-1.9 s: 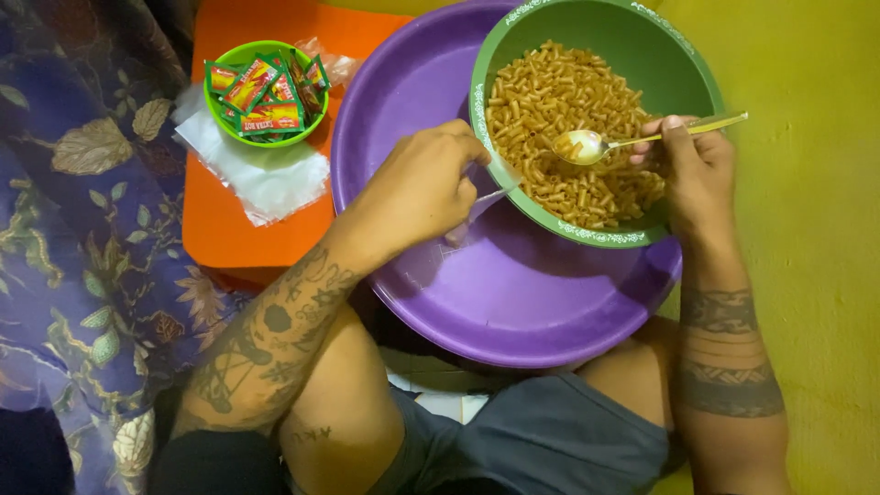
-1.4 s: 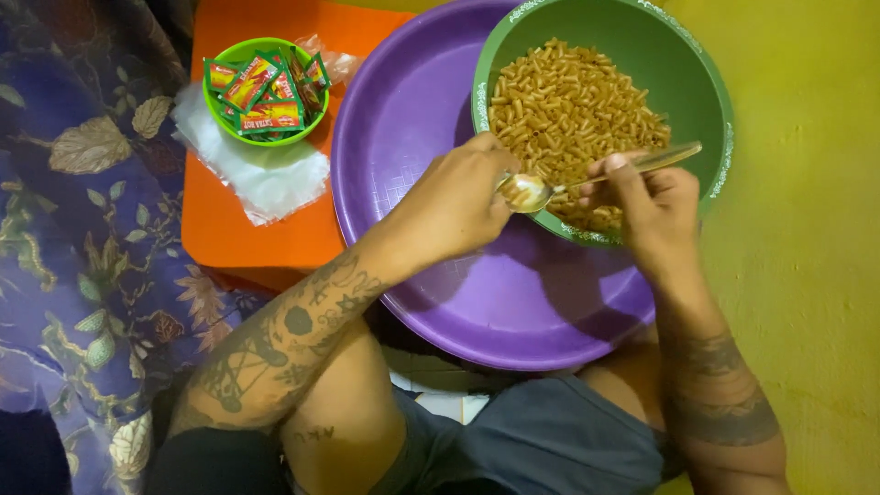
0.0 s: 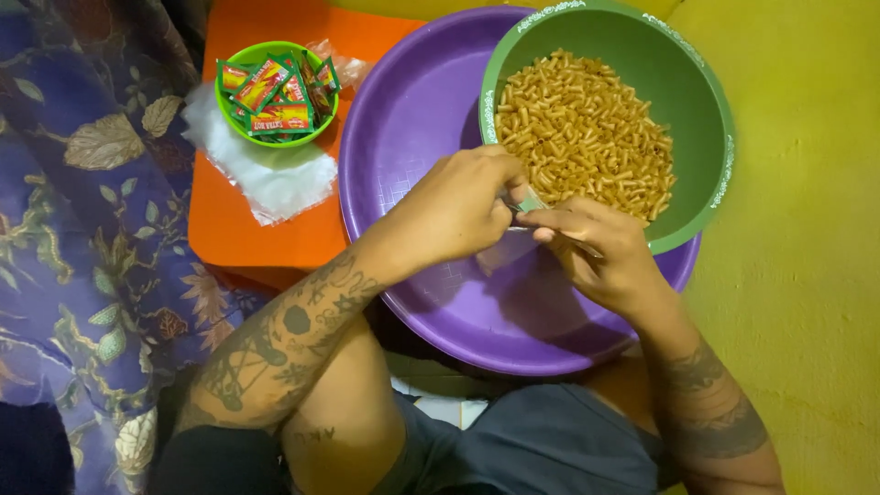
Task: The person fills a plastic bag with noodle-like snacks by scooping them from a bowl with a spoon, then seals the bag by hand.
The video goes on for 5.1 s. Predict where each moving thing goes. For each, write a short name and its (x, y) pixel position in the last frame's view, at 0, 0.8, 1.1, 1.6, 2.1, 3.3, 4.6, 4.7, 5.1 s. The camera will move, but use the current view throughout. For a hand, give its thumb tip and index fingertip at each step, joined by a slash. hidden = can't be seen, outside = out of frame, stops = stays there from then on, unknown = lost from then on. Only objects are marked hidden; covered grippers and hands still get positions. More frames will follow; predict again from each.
metal spoon: (546, 227) (628, 151) (646, 146) (623, 172) (544, 222) (649, 146) (563, 206) (542, 218) (536, 239)
small clear plastic bag: (507, 238) (492, 226) (502, 222) (513, 208) (519, 207) (488, 218) (525, 210) stops
left hand: (496, 207)/(514, 205) (474, 194)/(493, 191) (478, 200)/(506, 199) (492, 198)/(514, 164) (513, 215)/(531, 183) (476, 179)/(485, 178) (503, 206)/(529, 190) stops
right hand: (538, 230)/(524, 219) (639, 140)/(628, 143) (670, 132)/(653, 138) (647, 157)/(630, 161) (529, 225)/(521, 215) (670, 141)/(653, 138) (567, 197)/(548, 201) (533, 221)/(521, 214) (526, 239)/(509, 226)

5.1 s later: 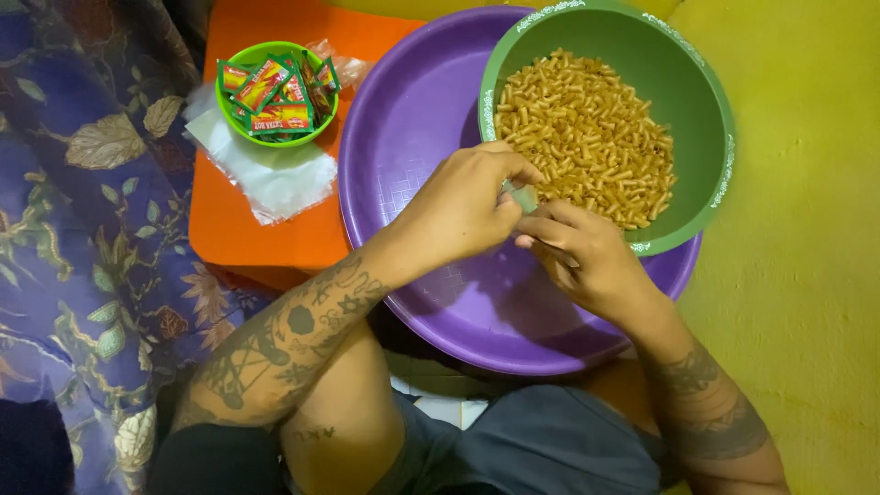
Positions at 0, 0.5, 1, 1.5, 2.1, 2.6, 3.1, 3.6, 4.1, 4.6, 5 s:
metal spoon: (536, 238) (612, 185) (629, 155) (645, 162) (534, 242) (536, 242) (533, 246) (539, 236) (648, 154) (638, 152) (649, 164)
small clear plastic bag: (520, 208) (493, 205) (483, 194) (503, 214) (518, 206) (521, 209) (525, 212) (507, 235) (481, 220) (497, 217) (505, 220)
left hand: (503, 203)/(532, 186) (480, 178)/(504, 163) (465, 164)/(488, 160) (486, 196)/(512, 165) (503, 207)/(536, 182) (505, 212)/(541, 191) (512, 218)/(548, 203) (495, 200)/(507, 208) (465, 179)/(480, 198) (475, 189)/(500, 196) (490, 196)/(516, 183)
right hand: (526, 237)/(509, 225) (631, 187)/(600, 176) (648, 144)/(628, 150) (670, 145)/(646, 151) (522, 241)/(509, 233) (529, 245)/(513, 238) (518, 247)/(510, 237) (532, 239)/(517, 227) (666, 153)/(651, 142) (658, 136)/(639, 143) (673, 147)/(651, 153)

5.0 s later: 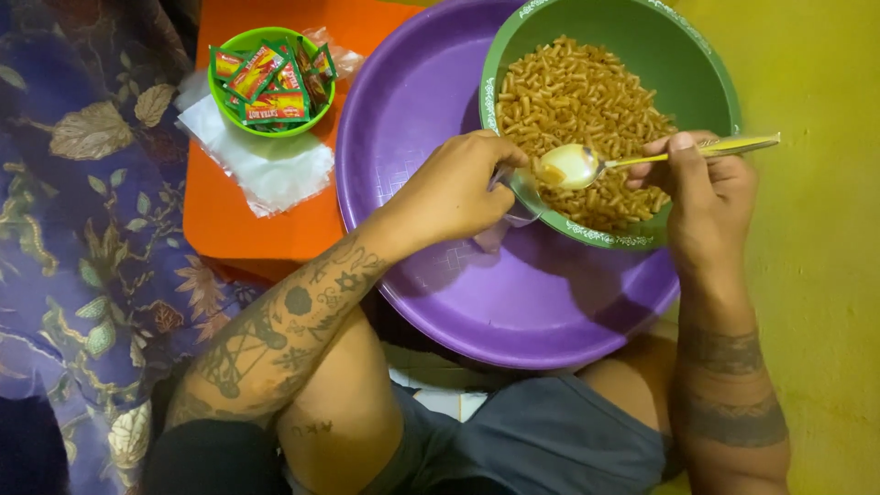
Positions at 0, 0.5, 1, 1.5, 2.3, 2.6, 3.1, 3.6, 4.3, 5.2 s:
metal spoon: (655, 158) (531, 238) (551, 227) (540, 232) (636, 150) (664, 140) (583, 193) (539, 234) (660, 134) (654, 152)
small clear plastic bag: (507, 214) (521, 202) (521, 211) (518, 211) (494, 191) (498, 210) (519, 214) (525, 203) stops
left hand: (492, 190)/(518, 178) (504, 201)/(530, 179) (510, 207)/(540, 184) (508, 210)/(542, 189) (484, 171)/(511, 153) (487, 188)/(514, 164) (508, 205)/(535, 175) (517, 212)/(548, 181) (493, 190)/(526, 169) (497, 194)/(528, 158)
right hand: (679, 141)/(657, 147) (516, 232)/(510, 226) (533, 225)/(524, 212) (526, 227)/(515, 217) (656, 135)/(639, 143) (692, 122)/(669, 131) (584, 180)/(573, 189) (524, 227)/(511, 223) (686, 123)/(662, 128) (681, 135)/(659, 143)

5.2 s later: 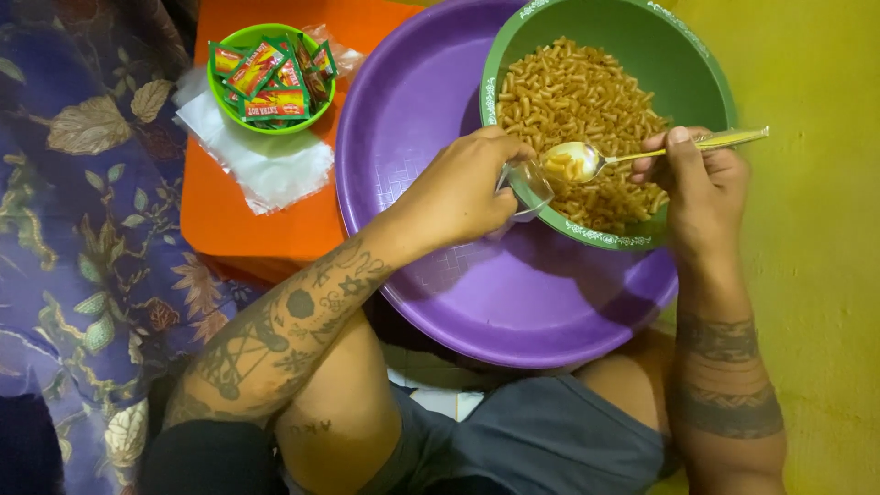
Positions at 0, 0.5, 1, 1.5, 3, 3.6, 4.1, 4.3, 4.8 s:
metal spoon: (652, 153) (609, 177) (547, 221) (545, 224) (547, 222) (619, 147) (651, 147) (634, 164) (552, 198)
small clear plastic bag: (520, 199) (527, 214) (523, 201) (521, 223) (497, 219) (501, 210) (511, 210) (522, 208) (522, 210)
left hand: (495, 194)/(526, 157) (508, 203)/(532, 161) (521, 214)/(543, 167) (512, 205)/(541, 172) (485, 187)/(503, 180) (479, 188)/(507, 193) (486, 189)/(516, 180) (498, 194)/(521, 171) (506, 203)/(532, 175)
right hand: (679, 135)/(656, 143) (623, 156)/(601, 175) (533, 219)/(519, 209) (534, 221)/(522, 217) (536, 217)/(524, 206) (632, 134)/(617, 138) (679, 130)/(656, 138) (661, 146)/(635, 155) (554, 191)/(537, 195)

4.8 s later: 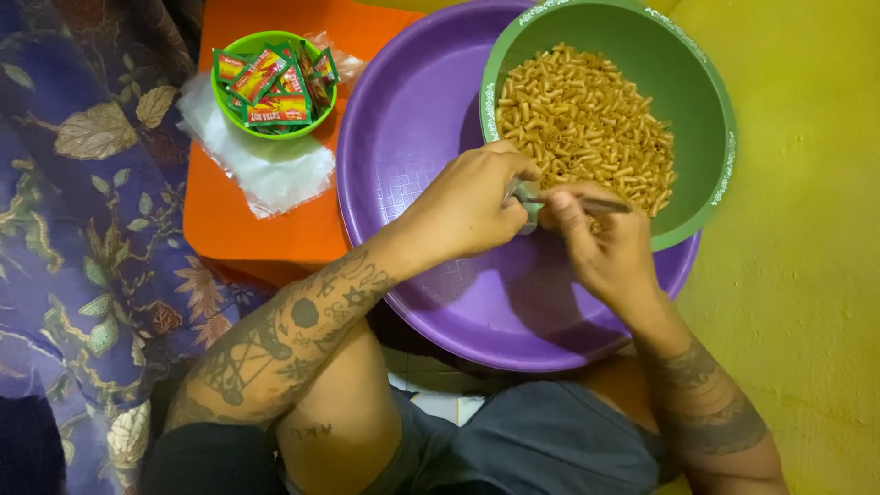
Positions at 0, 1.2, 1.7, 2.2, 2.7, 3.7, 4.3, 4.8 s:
metal spoon: (554, 202) (617, 156) (648, 148) (609, 175) (547, 224) (616, 188) (625, 151) (638, 151)
small clear plastic bag: (524, 213) (504, 206) (505, 212) (513, 219) (520, 207) (487, 216) (497, 222) (489, 222)
left hand: (508, 206)/(534, 179) (484, 187)/(516, 180) (490, 192)/(515, 175) (503, 203)/(523, 171) (511, 209)/(537, 182) (479, 181)/(493, 188) (490, 189)/(515, 186) (484, 187)/(500, 197)
right hand: (556, 195)/(539, 198) (629, 146)/(616, 150) (672, 131)/(650, 139) (632, 152)/(608, 169) (535, 220)/(521, 209) (645, 180)/(606, 178) (640, 137)/(623, 147) (664, 133)/(644, 141)

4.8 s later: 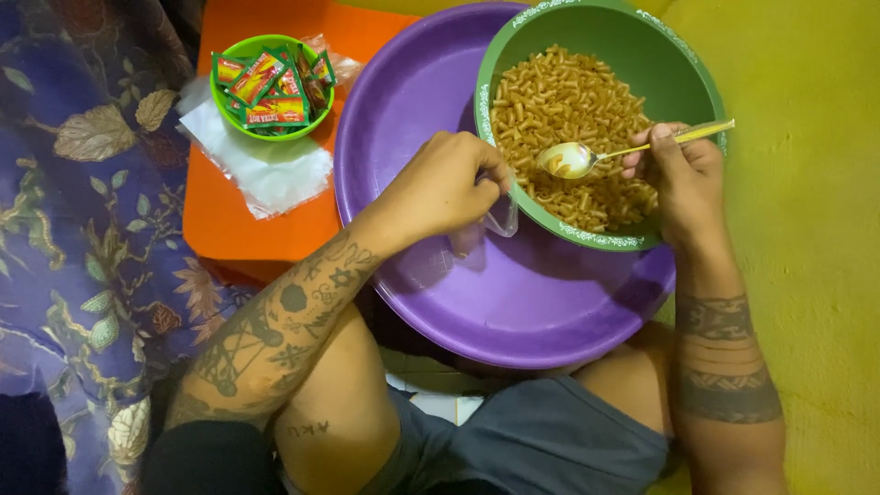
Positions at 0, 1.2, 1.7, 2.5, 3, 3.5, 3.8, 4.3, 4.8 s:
metal spoon: (634, 148) (533, 229) (632, 182) (617, 152) (630, 150) (632, 164) (567, 197) (529, 241) (543, 236)
small clear plastic bag: (485, 220) (497, 235) (492, 217) (495, 215) (512, 226) (503, 220) (507, 223) (515, 211) (516, 226)
left hand: (481, 186)/(497, 196) (493, 202)/(512, 208) (477, 181)/(502, 185) (483, 189)/(505, 182) (503, 202)/(533, 194) (489, 195)/(516, 180) (497, 204)/(523, 179) (504, 197)/(542, 182) (517, 194)/(546, 174)
right hand: (659, 130)/(640, 138) (524, 227)/(511, 219) (657, 180)/(633, 176) (643, 135)/(618, 147) (659, 126)/(638, 139) (657, 144)/(639, 155) (569, 181)/(553, 197) (523, 234)/(511, 226) (532, 231)/(521, 227)

